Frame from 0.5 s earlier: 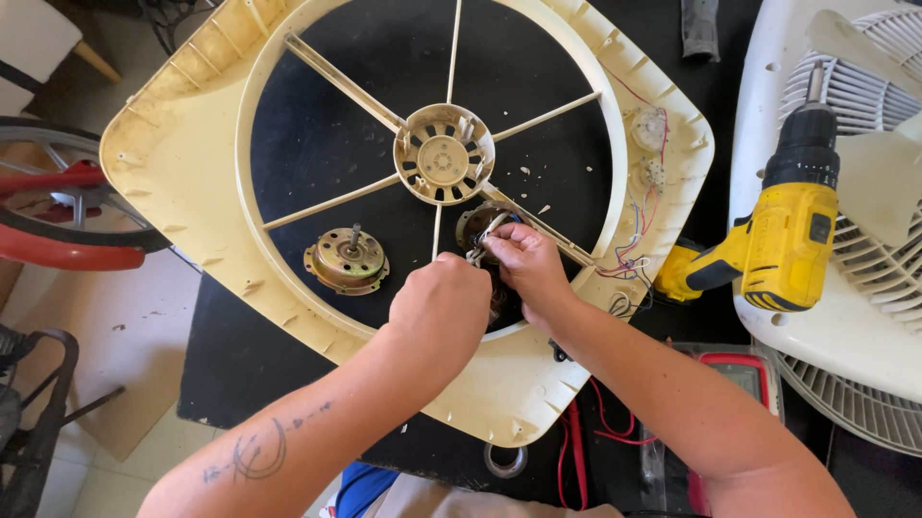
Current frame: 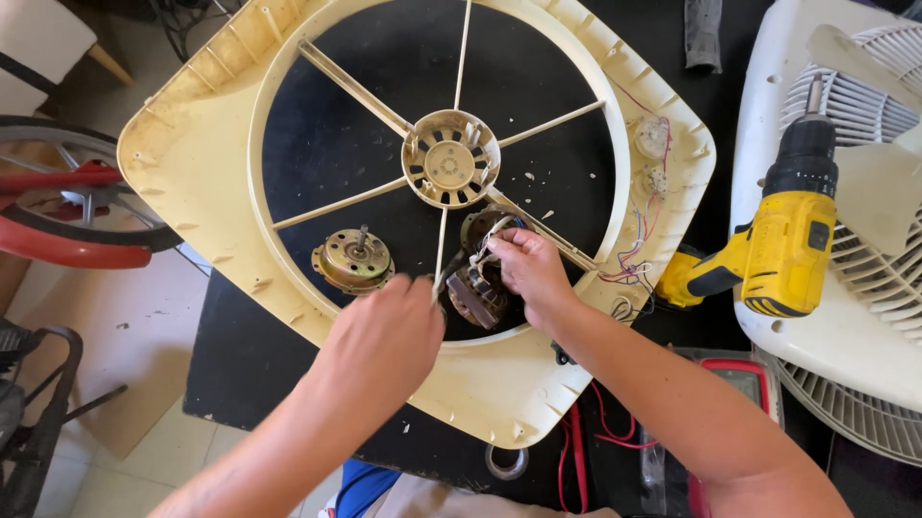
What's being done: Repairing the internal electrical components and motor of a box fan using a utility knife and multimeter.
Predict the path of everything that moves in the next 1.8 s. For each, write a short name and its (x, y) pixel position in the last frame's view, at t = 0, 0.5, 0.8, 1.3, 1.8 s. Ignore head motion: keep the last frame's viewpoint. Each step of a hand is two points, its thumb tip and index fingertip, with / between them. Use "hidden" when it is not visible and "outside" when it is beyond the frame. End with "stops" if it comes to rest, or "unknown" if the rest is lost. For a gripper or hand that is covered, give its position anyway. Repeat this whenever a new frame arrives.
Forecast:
metal utility knife: (444, 275) (370, 442) (366, 447) (385, 427) (395, 415)
left hand: (422, 324)/(419, 328) (365, 465)/(373, 423) (368, 458)/(387, 433) (391, 440)/(410, 419) (405, 434)/(428, 414)
right hand: (491, 243)/(489, 245) (493, 239)/(488, 249) (489, 240)/(492, 248) (588, 294)/(568, 288) outside

